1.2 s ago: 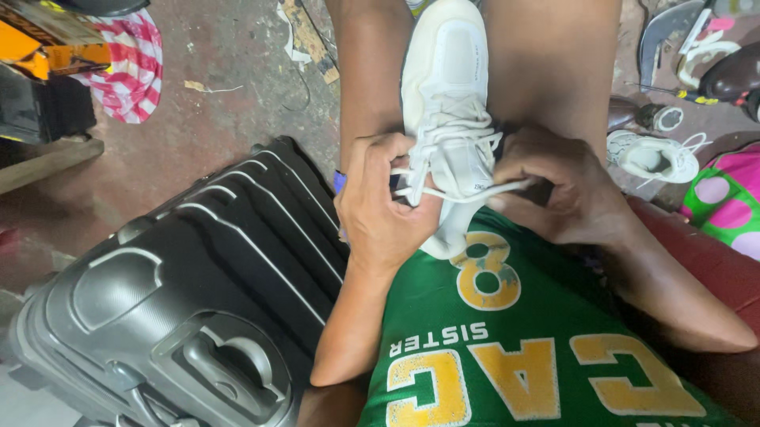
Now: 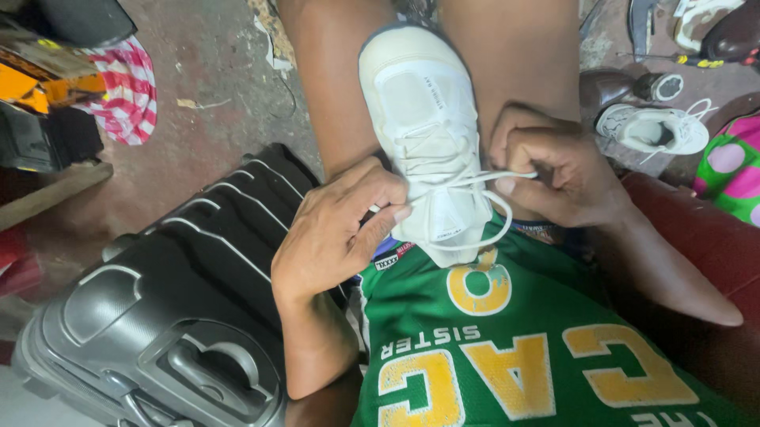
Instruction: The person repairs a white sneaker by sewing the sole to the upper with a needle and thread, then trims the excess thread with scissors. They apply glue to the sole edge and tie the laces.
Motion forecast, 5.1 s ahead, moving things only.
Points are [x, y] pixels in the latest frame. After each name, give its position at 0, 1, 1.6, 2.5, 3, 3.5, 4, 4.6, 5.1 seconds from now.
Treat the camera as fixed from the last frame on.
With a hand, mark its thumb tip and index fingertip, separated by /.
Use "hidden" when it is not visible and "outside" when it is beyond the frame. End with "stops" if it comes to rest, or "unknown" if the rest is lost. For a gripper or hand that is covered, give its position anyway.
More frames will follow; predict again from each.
white lace-up sneaker: [430, 142] [427, 124] [426, 134] [428, 120] [434, 126] [436, 116] [428, 115] [429, 111] [430, 107]
left hand: [402, 210]/[395, 199] [400, 168]/[396, 156] [430, 192]/[407, 188] [372, 189]/[366, 153] [385, 178]/[384, 151] [399, 194]/[389, 190] [323, 194]/[327, 215] [420, 227]/[412, 189] [424, 187]/[443, 160]
right hand: [499, 181]/[535, 178] [490, 156]/[480, 141] [469, 181]/[476, 166] [496, 173]/[500, 166] [520, 189]/[525, 170] [516, 197]/[499, 185] [565, 234]/[576, 221] [581, 224]/[578, 210] [559, 213]/[563, 194]

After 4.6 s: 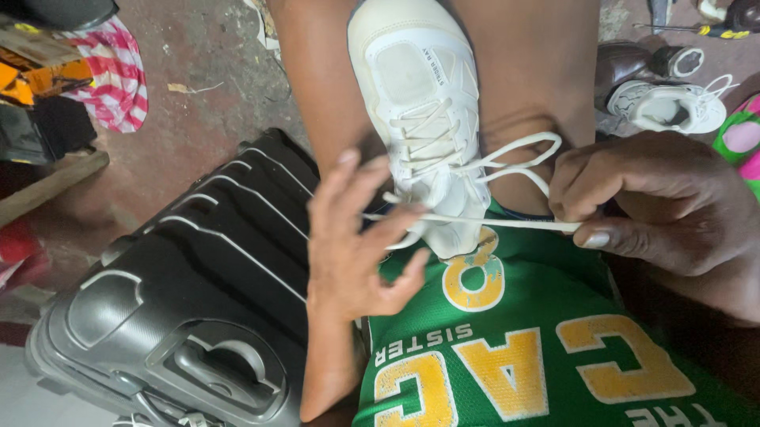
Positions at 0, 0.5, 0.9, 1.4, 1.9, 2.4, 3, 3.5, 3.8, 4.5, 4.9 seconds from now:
white lace-up sneaker: [422, 122] [422, 119] [424, 121] [437, 113] [439, 117] [433, 115] [429, 120] [439, 112] stops
left hand: [416, 240]/[406, 203] [420, 197]/[439, 171] [431, 200]/[425, 178] [396, 196]/[404, 182] [347, 185]/[369, 186] [332, 174]/[360, 187] [141, 208]/[174, 194] [396, 208]/[379, 199] [203, 233]/[209, 224] [441, 185]/[433, 165] [441, 213]/[434, 185]
right hand: [581, 243]/[578, 228] [556, 237]/[561, 216] [552, 235]/[562, 216] [575, 244]/[574, 224] [596, 300]/[597, 282] [506, 189]/[514, 150] [474, 176]/[483, 134] [594, 149]/[608, 124] [531, 184]/[542, 172] [493, 165]/[512, 173] [483, 180]/[496, 178]

